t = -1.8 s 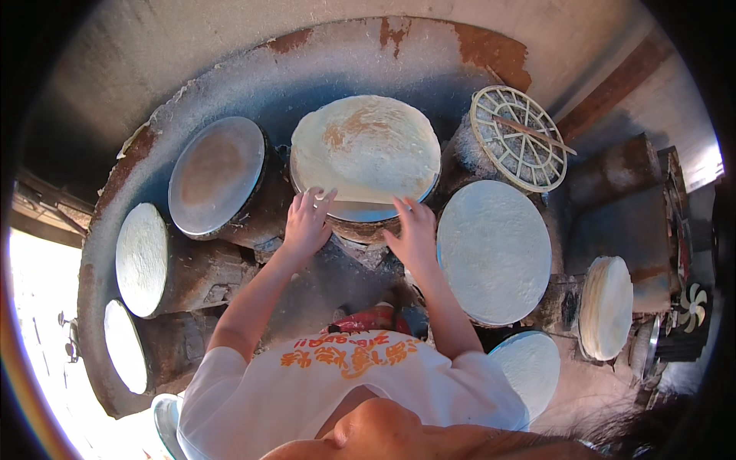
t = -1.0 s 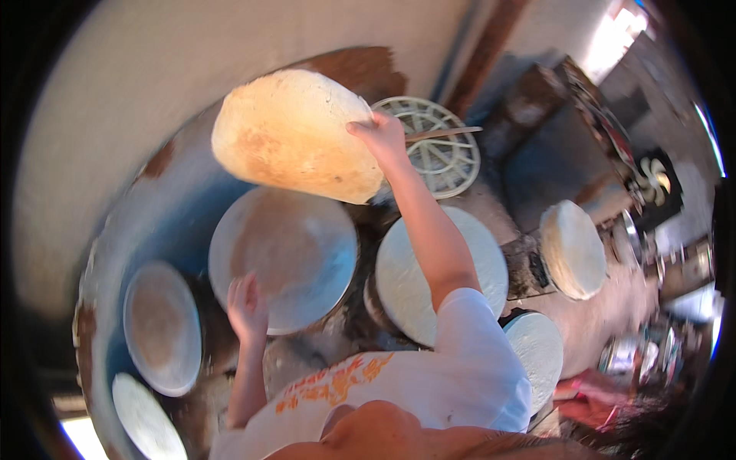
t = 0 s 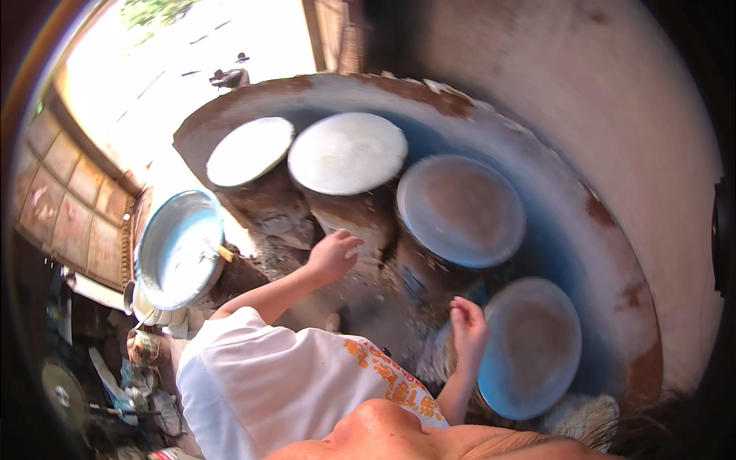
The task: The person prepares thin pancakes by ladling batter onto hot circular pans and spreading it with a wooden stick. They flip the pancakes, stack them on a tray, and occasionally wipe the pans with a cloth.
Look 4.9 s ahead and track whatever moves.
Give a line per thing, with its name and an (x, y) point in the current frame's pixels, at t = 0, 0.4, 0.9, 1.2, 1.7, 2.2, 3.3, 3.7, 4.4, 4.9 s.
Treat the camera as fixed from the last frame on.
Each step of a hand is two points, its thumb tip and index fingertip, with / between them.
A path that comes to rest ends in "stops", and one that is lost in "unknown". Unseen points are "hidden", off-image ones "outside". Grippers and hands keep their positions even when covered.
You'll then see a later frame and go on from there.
thin round pancake: (250, 151) (250, 151) (247, 138) (244, 132) (338, 183) (629, 409) (583, 443) stops
left hand: (353, 255)/(360, 243) (246, 192)/(245, 175) (232, 143)/(231, 141) (237, 157)/(238, 151) (326, 127)/(342, 110) (658, 358)/(671, 351) (398, 254)/(408, 246) (305, 188)/(293, 180) (347, 241)/(361, 236) (333, 426)/(347, 436)
right hand: (459, 312)/(461, 303) (339, 231)/(340, 228) (303, 169)/(306, 169) (280, 125)/(284, 136) (339, 178)/(360, 159) outside (513, 342)/(516, 341) (395, 230)/(398, 232) (334, 360)/(330, 366) outside

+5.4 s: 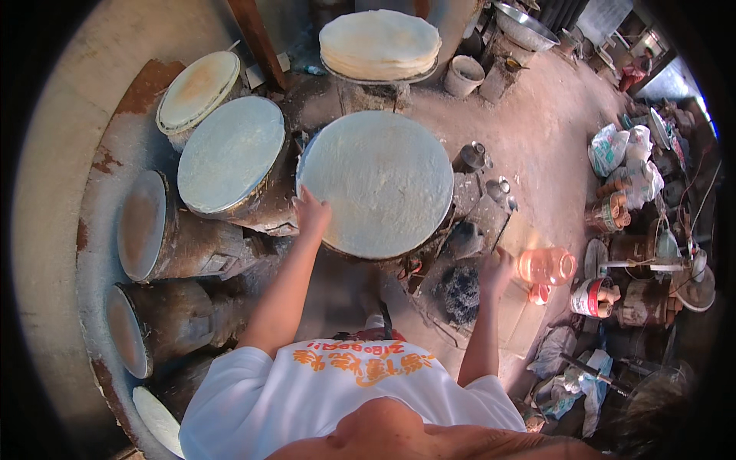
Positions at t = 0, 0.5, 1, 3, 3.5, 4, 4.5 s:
thin round pancake: (376, 184) (374, 184) (382, 172) (194, 92) (187, 96) stops
small metal scraper knife: (501, 233) (471, 177) (453, 174) hidden hidden hidden (176, 351)
left hand: (323, 205)/(298, 186) (334, 139)/(332, 118) (339, 123)/(335, 123) (155, 147)/(152, 131) (159, 193)/(156, 179) (223, 253)/(220, 233) (185, 395)/(174, 389)
right hand: (490, 254)/(500, 248) (446, 182)/(456, 173) (449, 180)/(454, 182) (237, 70)/(238, 68) (490, 254)/(493, 255) (509, 279)/(515, 270) (183, 349)/(176, 345)

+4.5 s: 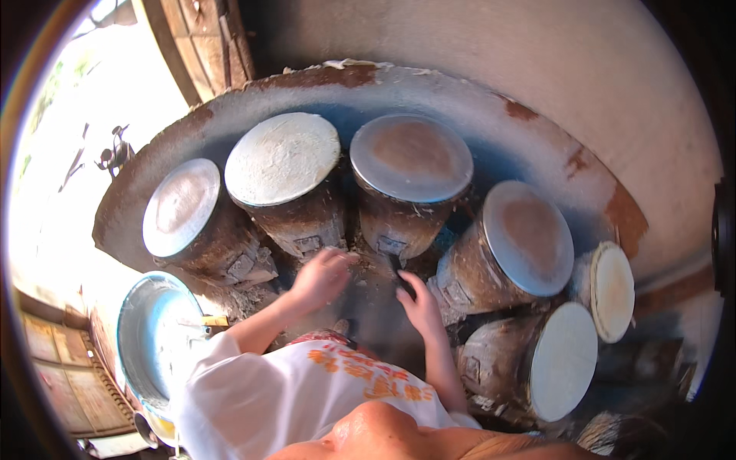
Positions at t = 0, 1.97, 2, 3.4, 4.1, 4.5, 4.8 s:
thin round pancake: (282, 159) (282, 159) (282, 159) (327, 112) (651, 265) (607, 290) (612, 290)
small metal scraper knife: (400, 276) (227, 134) (230, 128) (449, 97) (667, 322) (621, 330) (624, 332)
left hand: (343, 278)/(352, 262) (245, 238)/(236, 225) (242, 237)/(232, 224) (261, 102)/(263, 96) (637, 243)/(640, 241) (587, 266)/(593, 267) (593, 252)/(603, 253)
right hand: (404, 293)/(408, 277) (244, 133)/(241, 131) (248, 131)/(247, 127) (418, 117)/(430, 116) (655, 317)/(657, 322) (607, 327)/(607, 328) (611, 336)/(612, 335)

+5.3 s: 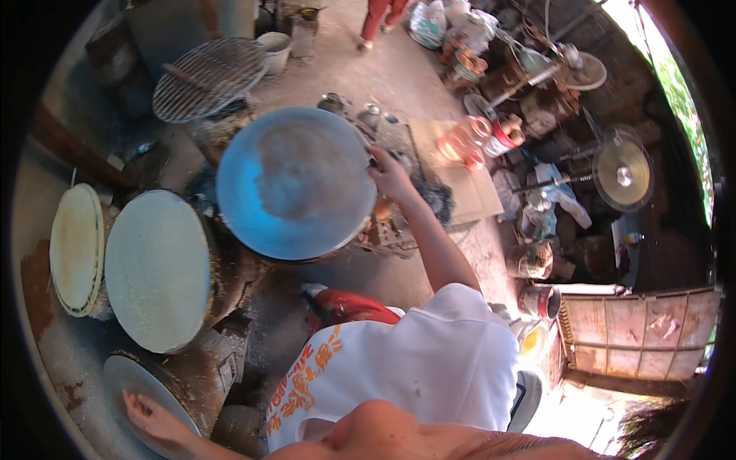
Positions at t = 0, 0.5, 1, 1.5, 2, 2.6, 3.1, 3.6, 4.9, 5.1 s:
dark wiping cloth: (435, 202) (432, 200) (290, 117) (209, 394) (109, 379) (188, 458) outside outside outside outside
left hand: (135, 392)/(123, 386) (253, 258)/(245, 237) (283, 345)/(264, 336) outside outside outside outside outside outside outside
right hand: (366, 173)/(364, 150) (426, 218)/(420, 204) (271, 139)/(267, 118) (218, 377)/(208, 377) (119, 399)/(108, 391) (206, 458)/(205, 459) outside outside outside outside

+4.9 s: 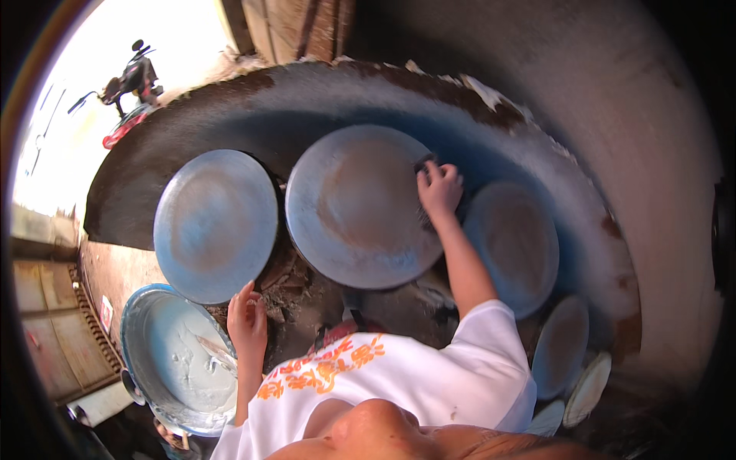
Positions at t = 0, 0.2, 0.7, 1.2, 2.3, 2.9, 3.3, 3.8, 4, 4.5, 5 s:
dark wiping cloth: (432, 175) (374, 131) (261, 185) (174, 244) hidden outside stops
metal ladle: hidden hidden (257, 372) (257, 372) hidden hidden hidden hidden hidden (242, 356) (195, 373)
wooden spreading stick: (219, 354) (219, 354) (219, 354) (219, 354) (219, 354) (219, 354) (219, 354) (219, 354) (219, 354) (232, 365) (178, 346)
left hand: (259, 305)/(254, 284) (249, 316)/(241, 298) (208, 361)/(192, 348) (207, 402)/(191, 396) outside outside outside (328, 439)/(338, 429) (282, 426)/(283, 416) (255, 372)/(225, 359) (190, 386)/(183, 379)
right hand: (412, 174)/(418, 166) (359, 138)/(363, 129) (237, 238)/(233, 226) (170, 247)/(169, 243) outside outside outside outside/(394, 457) (348, 433)/(348, 428) (256, 357)/(262, 357) (235, 348)/(229, 338)

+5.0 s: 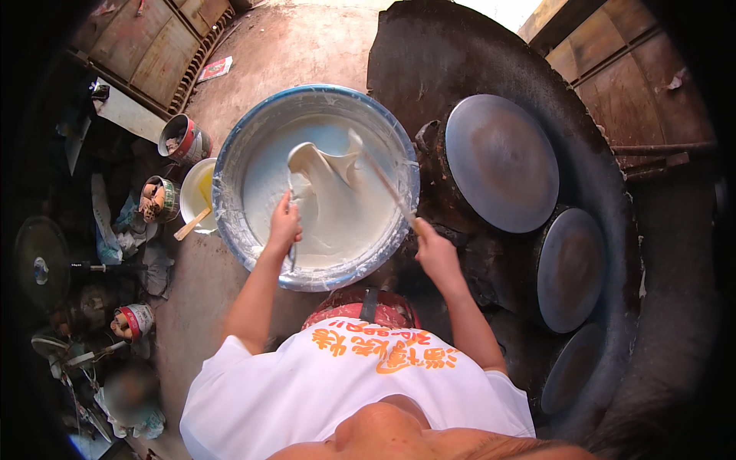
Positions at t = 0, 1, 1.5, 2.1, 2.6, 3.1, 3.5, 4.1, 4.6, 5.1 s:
metal ladle: (293, 201) (343, 187) outside (440, 161) (609, 378) (582, 445) outside outside (533, 443) (541, 433)
wooden spreading stick: (386, 184) (371, 237) (466, 71) (457, 256) (562, 407) outside outside outside outside outside
left hand: (301, 211)/(293, 196) (343, 191)/(340, 202) unknown
right hand: (416, 243)/(414, 230) (382, 268)/(377, 260) (480, 216)/(440, 144) (435, 302)/(435, 276) (510, 401)/(522, 405) (471, 459)/outside outside outside outside outside

